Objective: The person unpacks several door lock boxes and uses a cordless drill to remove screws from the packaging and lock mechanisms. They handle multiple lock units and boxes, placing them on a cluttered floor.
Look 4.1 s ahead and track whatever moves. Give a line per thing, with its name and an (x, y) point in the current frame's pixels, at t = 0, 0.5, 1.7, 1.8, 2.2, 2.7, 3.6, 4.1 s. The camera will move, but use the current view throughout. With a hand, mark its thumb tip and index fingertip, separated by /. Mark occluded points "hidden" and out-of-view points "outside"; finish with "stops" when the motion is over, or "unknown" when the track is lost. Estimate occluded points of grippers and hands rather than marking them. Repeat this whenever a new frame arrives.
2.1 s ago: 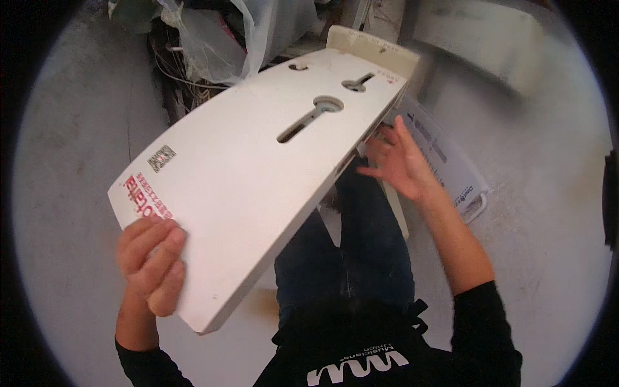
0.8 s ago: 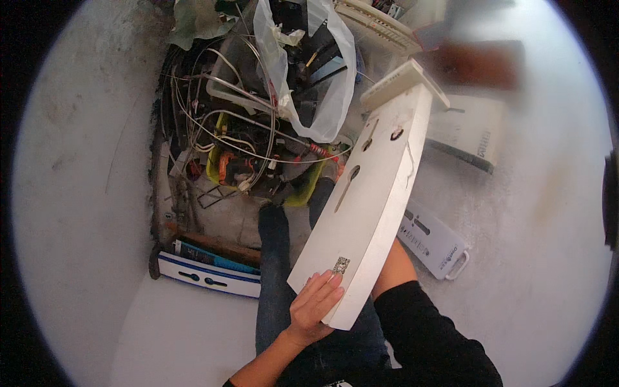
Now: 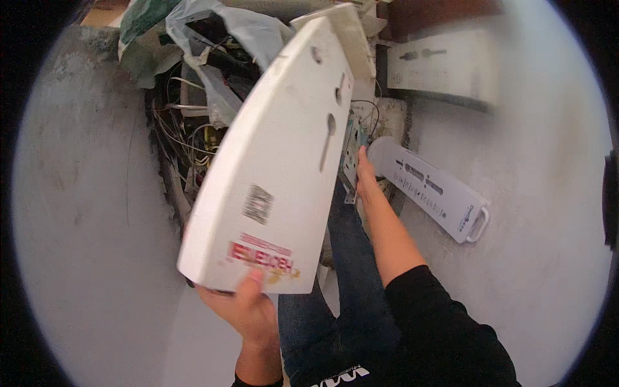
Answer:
white Haotaitai lock display stand: (276, 160) (292, 149) (291, 122) (281, 124) (267, 122) (228, 163) (270, 190) (212, 198)
metal mortise lock body with blue film: (352, 155) (432, 150) (463, 149) (454, 137) (450, 75) (136, 77) hidden hidden
left hand: (251, 271)/(213, 244) (247, 264)/(201, 228) (271, 257)/(209, 217) (271, 259)/(211, 218) (287, 266)/(241, 227) (277, 276)/(234, 246) (287, 280)/(269, 250) (247, 269)/(205, 236)
right hand: (362, 146)/(353, 158) (458, 149)/(444, 151) (484, 160)/(496, 163) (482, 155)/(496, 157) (485, 66)/(469, 54) (128, 69)/(142, 70) (175, 16)/(179, 15) (147, 85)/(151, 82)

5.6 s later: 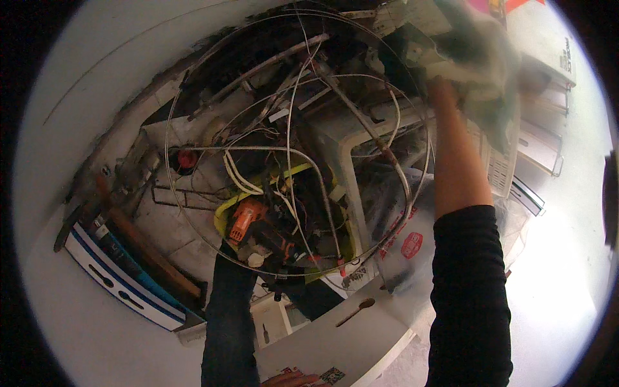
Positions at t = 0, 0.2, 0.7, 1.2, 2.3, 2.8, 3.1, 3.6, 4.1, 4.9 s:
white Haotaitai lock display stand: (348, 339) (348, 338) (360, 347) (389, 378) outside outside outside (238, 386) (243, 372) (265, 343)
right hand: (428, 84)/(432, 83) (426, 70)/(431, 73) (405, 66)/(407, 58) (501, 306)/(506, 289) outside outside outside/(346, 354) (358, 382)/(358, 350) (379, 373)/(380, 345) (368, 378)/(368, 359)

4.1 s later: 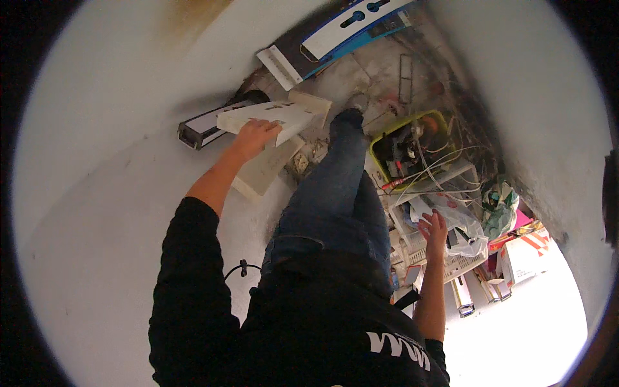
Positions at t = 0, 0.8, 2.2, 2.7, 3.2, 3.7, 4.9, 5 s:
white Haotaitai lock display stand: (273, 118) (290, 139) hidden (295, 156) stops
orange cordless drill: (429, 130) (429, 130) (429, 130) (429, 130) (425, 146) (430, 151) (435, 103) (428, 89)
white lock display board with blue edges: (353, 21) (353, 21) (353, 21) (353, 21) (353, 21) (353, 21) (366, 31) (365, 34)
left hand: (263, 138)/(279, 127) (273, 161)/(286, 154) (315, 81)/(314, 72) (343, 79)/(346, 72) (364, 118)/(370, 115) (357, 120)/(364, 116) (343, 49)/(324, 34) (338, 49)/(319, 35)
right hand: (435, 213)/(433, 209) (413, 217)/(415, 211) (402, 186)/(397, 185) (432, 157)/(436, 159) (418, 153)/(428, 156) (420, 165)/(435, 159) (426, 126)/(422, 118) (418, 112)/(409, 109)

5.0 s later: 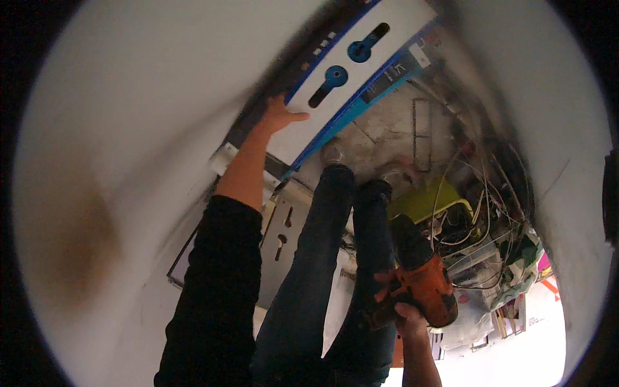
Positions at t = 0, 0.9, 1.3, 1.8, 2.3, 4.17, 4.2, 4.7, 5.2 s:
orange cordless drill: (421, 283) (445, 286) (448, 287) (435, 248) (453, 205) (442, 66) (443, 66) (445, 68) (448, 65)
white lock display board with blue edges: (343, 73) (366, 81) (324, 78) (328, 96) (333, 98) stops
left hand: (305, 116)/(278, 92) (315, 136)/(285, 102) (276, 150)/(251, 124) (291, 147)/(269, 121) (295, 141)/(278, 118) stops
right hand: (398, 306)/(396, 272) (419, 306)/(417, 275) (427, 307)/(424, 284) (413, 268)/(415, 242) (419, 217)/(430, 189) (420, 100)/(421, 87) (422, 98)/(421, 85) (423, 102)/(426, 94) (425, 102)/(427, 93)

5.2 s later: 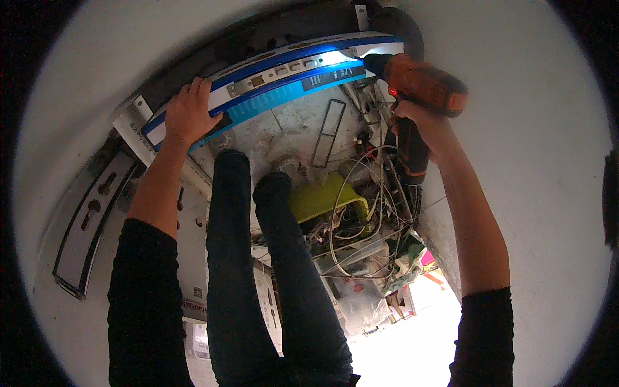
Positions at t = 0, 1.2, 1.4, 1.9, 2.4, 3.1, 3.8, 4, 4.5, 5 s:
orange cordless drill: (421, 87) (421, 98) (422, 101) (390, 145) (299, 117) (292, 124) (284, 128) (284, 128) (283, 104) (282, 108)
white lock display board with blue edges: (271, 74) (271, 74) (270, 76) (269, 77) (254, 79) (254, 79) stops
left hand: (216, 109)/(207, 80) (351, 64)/(359, 52) (355, 62)/(360, 54) (218, 68)/(209, 64) (196, 72)/(190, 73) (204, 70)/(195, 74) (204, 70)/(195, 73) (205, 71)/(196, 72) (205, 71)/(199, 70) (208, 70)/(201, 73)
right hand: (396, 110)/(394, 102) (397, 116)/(400, 106) (402, 122)/(398, 114) (366, 176)/(361, 159) (277, 155)/(282, 145) (268, 156)/(269, 145) (265, 164)/(266, 143) (266, 163)/(265, 141) (275, 140)/(273, 126) (279, 148)/(275, 136)

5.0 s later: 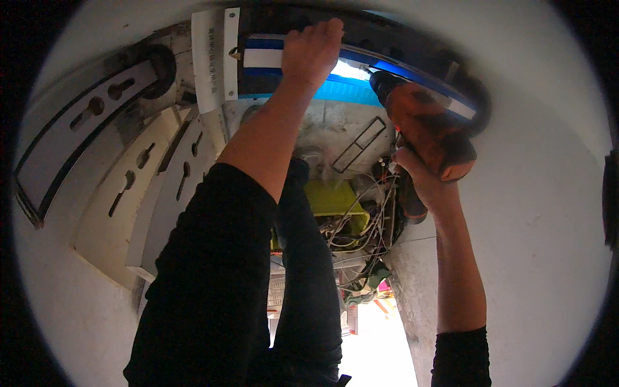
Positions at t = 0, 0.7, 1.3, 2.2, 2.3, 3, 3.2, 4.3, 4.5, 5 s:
orange cordless drill: (424, 126) (430, 132) (447, 166) (411, 207) (410, 206) (394, 237) (372, 260) (346, 221) (354, 225) (382, 236)
white lock display board with blue edges: (366, 68) (370, 69) (374, 78) (382, 78) (381, 77) (383, 82) (383, 82) (383, 82) (383, 82) (399, 89)
left hand: (340, 34)/(332, 33) (350, 72)/(365, 64) (359, 76)/(362, 67) (352, 63)/(358, 61) (352, 62)/(355, 60) (380, 126)/(377, 124) (386, 179)/(387, 167) (358, 204)/(356, 204) (375, 191)/(363, 199) (327, 82)/(342, 52)
right hand: (400, 154)/(400, 142) (401, 160)/(405, 142) (410, 184)/(414, 169) (387, 219)/(385, 209) (386, 216)/(385, 207) (363, 240)/(361, 234) (346, 262)/(360, 256) (326, 226)/(335, 228) (351, 218)/(355, 213) (424, 81)/(405, 93)

